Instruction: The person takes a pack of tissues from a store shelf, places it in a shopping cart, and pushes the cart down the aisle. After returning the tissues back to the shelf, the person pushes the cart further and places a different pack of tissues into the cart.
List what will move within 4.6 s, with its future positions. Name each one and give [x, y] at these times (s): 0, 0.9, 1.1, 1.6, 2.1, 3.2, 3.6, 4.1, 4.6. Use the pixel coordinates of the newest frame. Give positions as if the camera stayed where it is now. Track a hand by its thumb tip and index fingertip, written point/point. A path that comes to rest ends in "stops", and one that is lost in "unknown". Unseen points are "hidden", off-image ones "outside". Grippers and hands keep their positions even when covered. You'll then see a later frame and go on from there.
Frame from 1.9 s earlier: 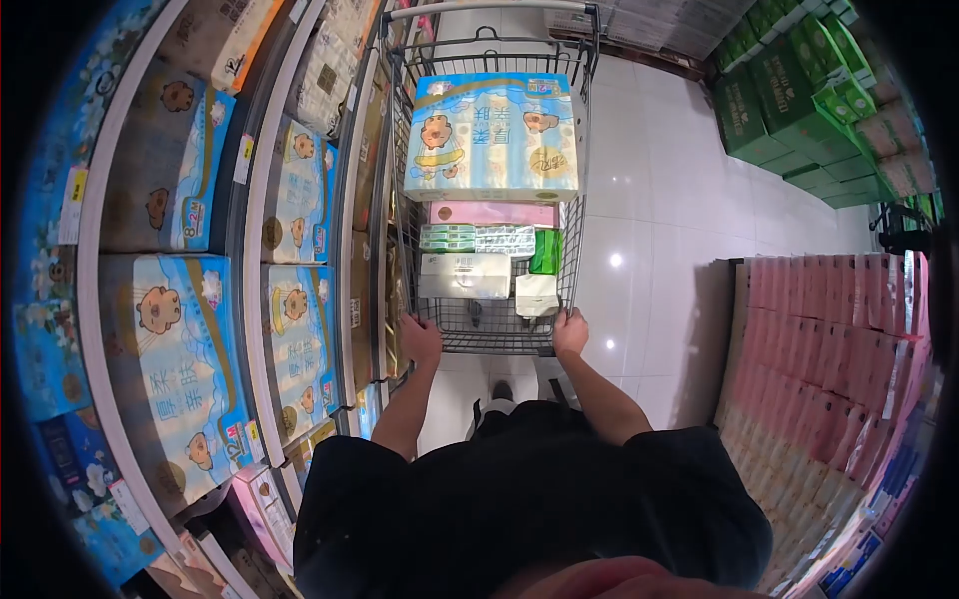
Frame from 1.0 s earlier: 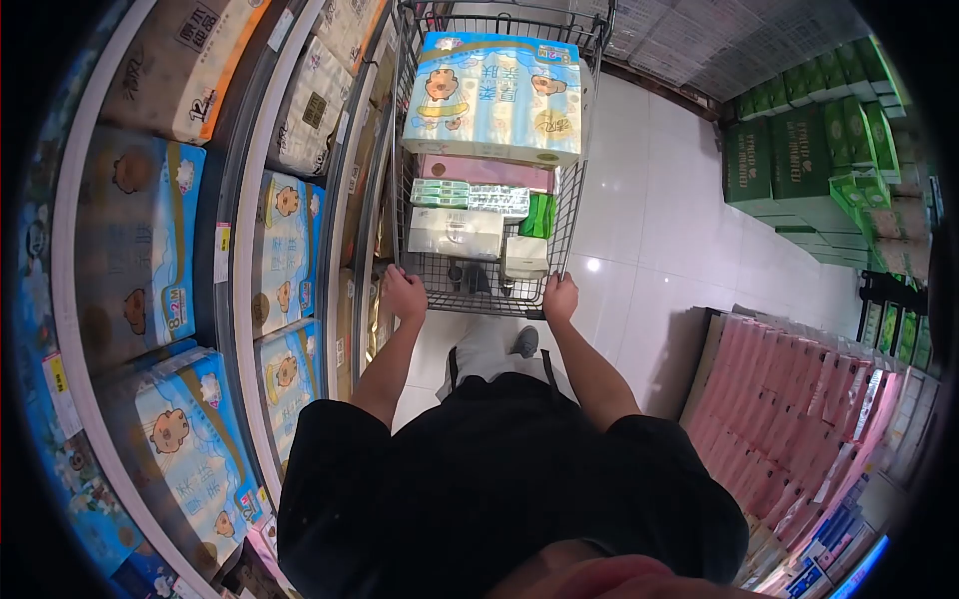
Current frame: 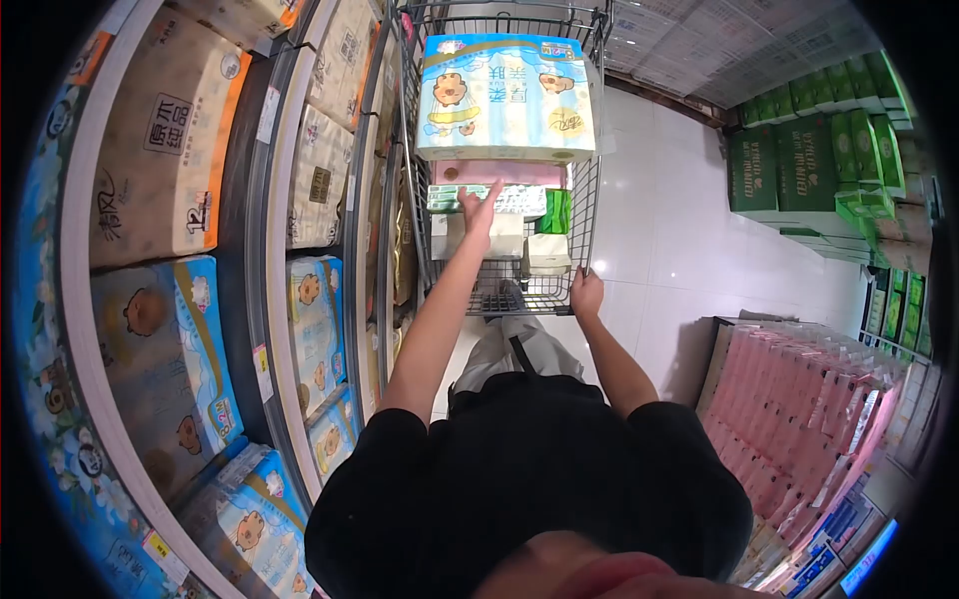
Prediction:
wire shopping cart: [503, 174] [505, 174] [517, 164] [510, 145] stops
blue tissue pack with cartoon capybaras: [505, 97] [483, 87] [459, 97] [378, 380] [382, 463] [383, 464] [372, 419] [324, 379] [208, 388]
left hand: [501, 183]/[463, 190] [464, 87]/[431, 121] [446, 74]/[383, 78] [394, 442]/[311, 364] [334, 482]/[310, 444] [384, 545]/[367, 522] [394, 535]/[335, 508] [276, 518]/[245, 529] [260, 470]/[237, 488]
right hand: [578, 269]/[580, 277] [579, 272]/[581, 280] [576, 270]/[582, 278] [626, 305]/[598, 175] [365, 431]/[336, 401] [374, 411]/[362, 379] [471, 380]/[454, 321] [423, 167]/[394, 148] [197, 295]/[168, 248]

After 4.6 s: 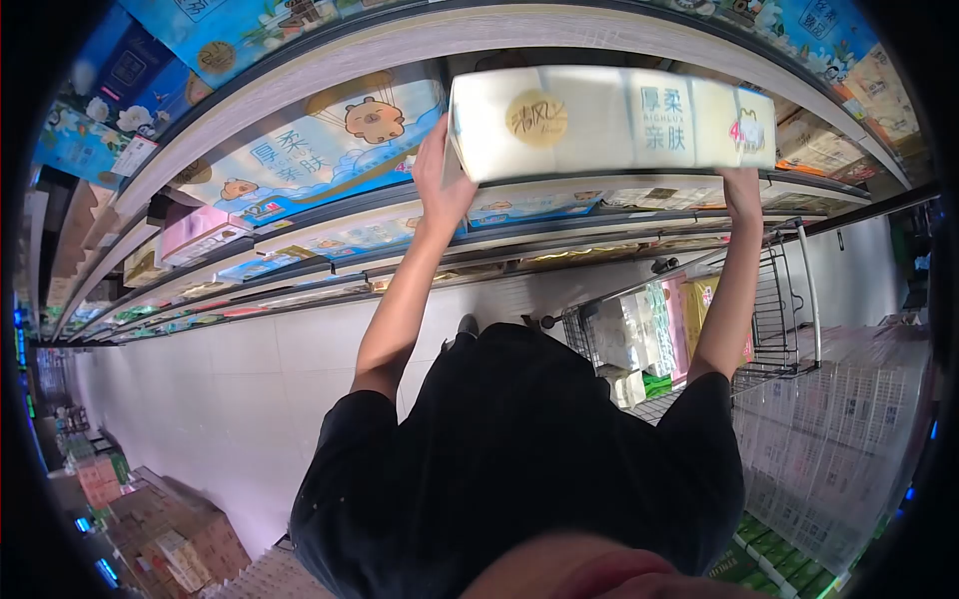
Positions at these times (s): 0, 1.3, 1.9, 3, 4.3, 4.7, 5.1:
wire shopping cart: [682, 326] [682, 326] [682, 326] [690, 372] [660, 465] [690, 486] [673, 513]
blue tissue pack with cartoon capybaras: [611, 124] [545, 100] [564, 112] [582, 106] stops
left hand: [486, 155]/[459, 118] [459, 174]/[446, 146] [404, 316]/[407, 313] [604, 420]/[606, 403] [724, 454]/[732, 446] [677, 468]/[681, 458] [611, 482]/[612, 476]
right hand: [712, 154]/[726, 126] [650, 90]/[676, 82] [644, 108]/[672, 118] [591, 481]/[596, 479] [694, 500]/[692, 495] [642, 527]/[638, 524] [681, 494]/[677, 492]

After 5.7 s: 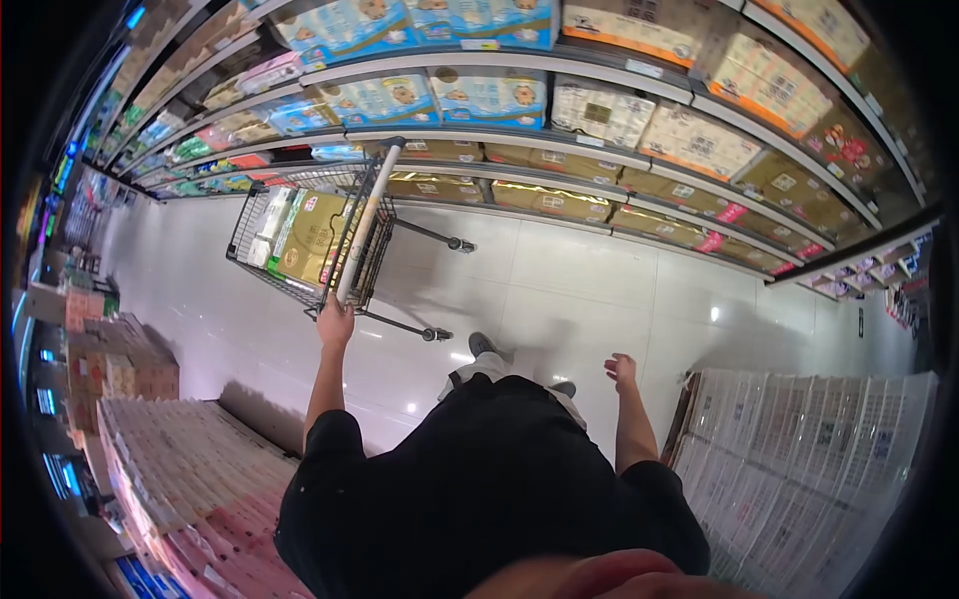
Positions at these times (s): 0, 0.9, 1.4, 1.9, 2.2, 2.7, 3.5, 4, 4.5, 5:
wire shopping cart: [312, 235] [221, 234] [226, 184] [219, 172] [206, 168] [176, 182] [156, 193] [149, 186] [145, 177] [142, 180]
left hand: [349, 306]/[336, 301] [299, 298]/[287, 297] [296, 293]/[293, 303] [280, 279]/[281, 285] [262, 267]/[263, 273] [219, 260]/[220, 264] [192, 251]/[192, 254] [182, 242]/[183, 246] [172, 235]/[172, 239] [168, 237]/[167, 240]
right hand: [615, 355]/[611, 354] [336, 199]/[315, 178] [345, 178]/[345, 171] [327, 166]/[327, 162] [304, 159]/[303, 157] [258, 169]/[258, 168] [227, 172]/[227, 171] [211, 170]/[212, 169] [200, 170]/[200, 170] [192, 174]/[193, 173]

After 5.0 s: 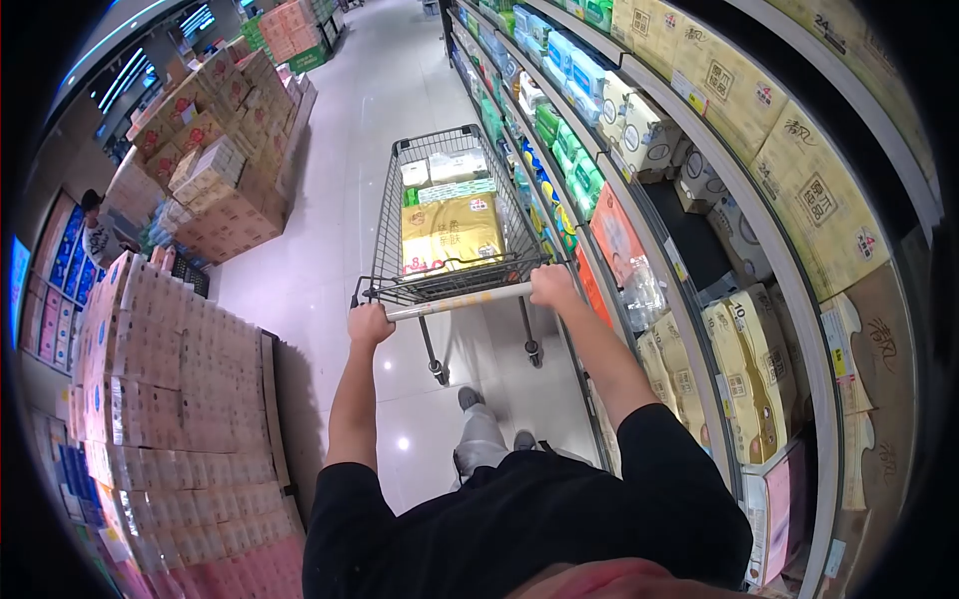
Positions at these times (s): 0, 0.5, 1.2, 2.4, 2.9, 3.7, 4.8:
wire shopping cart: [450, 220] [429, 168] [419, 119] [423, 68] [420, 54] [412, 46] [412, 29]
left hand: [385, 320]/[379, 318] [374, 253]/[371, 252] [373, 186]/[370, 187] [388, 113]/[385, 114] [391, 93]/[389, 93] [388, 76]/[387, 77] [385, 54]/[384, 55]
right hand: [540, 294]/[542, 287] [514, 228]/[518, 221] [493, 166]/[496, 163] [479, 94]/[482, 93] [472, 77]/[474, 77] [462, 63]/[462, 64] [448, 42]/[447, 43]

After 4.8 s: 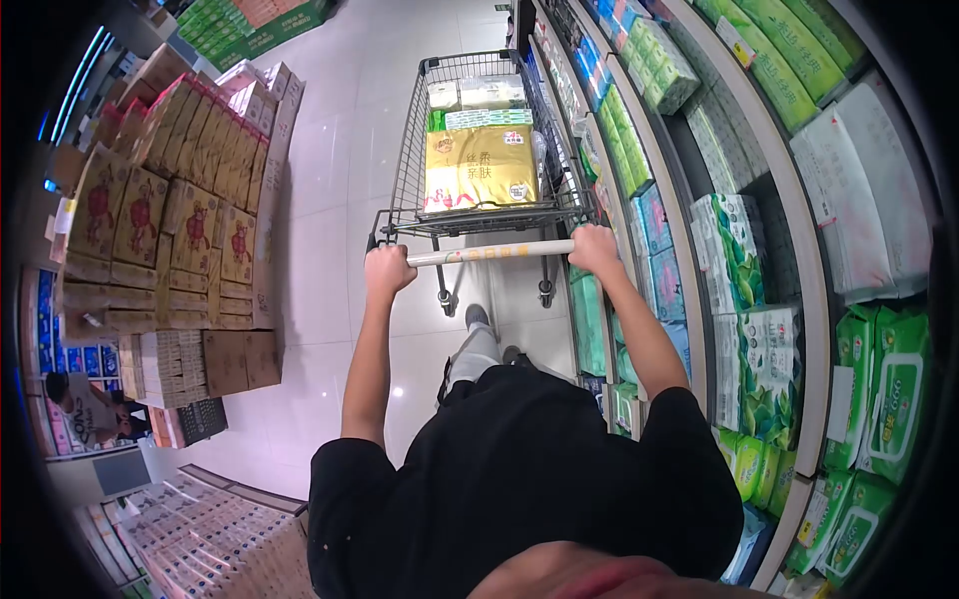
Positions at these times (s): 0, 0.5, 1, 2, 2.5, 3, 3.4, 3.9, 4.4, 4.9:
wire shopping cart: [481, 151] [463, 95] [459, 63] [466, 23] [458, 12] [443, 16] [455, 33] [451, 46] [442, 64] [444, 95]
left hand: [403, 265]/[400, 261] [402, 197]/[400, 195] [412, 145]/[410, 144] [427, 74]/[426, 83] [433, 64]/[427, 70] [393, 58]/[395, 58] [363, 64]/[365, 68] [369, 86]/[373, 90] [357, 98]/[363, 101] [402, 49]/[406, 44]
right hand: [582, 254]/[578, 246] [544, 160]/[560, 174] [549, 120]/[554, 124] [545, 71]/[549, 70] [456, 36]/[458, 41] [405, 62]/[415, 59] [409, 76]/[422, 73] [402, 89]/[408, 93] [388, 114]/[400, 117] [396, 153]/[407, 161]

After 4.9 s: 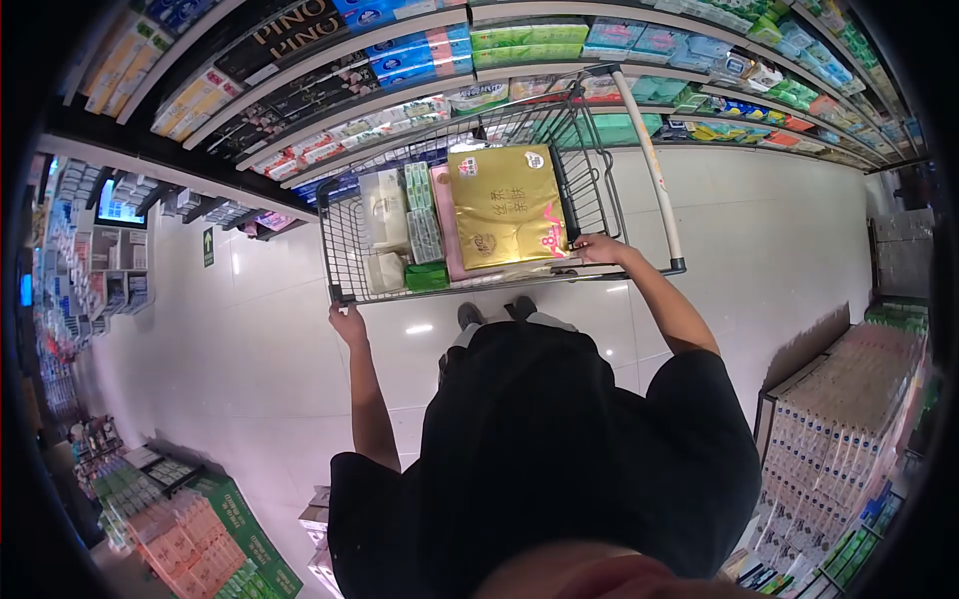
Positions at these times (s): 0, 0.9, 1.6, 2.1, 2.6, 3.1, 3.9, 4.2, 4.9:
wire shopping cart: [477, 210] [561, 215] [652, 215] [694, 212] [723, 209] [747, 203] [771, 209] [777, 211] [794, 204]
left hand: [353, 304]/[338, 301] [444, 295]/[425, 265] [519, 206]/[510, 168] [578, 186]/[574, 151] [634, 162]/[630, 155] [676, 158]/[676, 151] [715, 165]/[716, 159] [726, 168]/[727, 163] [753, 165]/[752, 162]
right hand: [575, 256]/[575, 246] [541, 299]/[540, 312] [633, 285]/[629, 292] [677, 270]/[672, 281] [678, 268]/[682, 278] [699, 268]/[693, 278] [737, 264]/[733, 270] [748, 264]/[745, 269] [773, 255]/[770, 259]

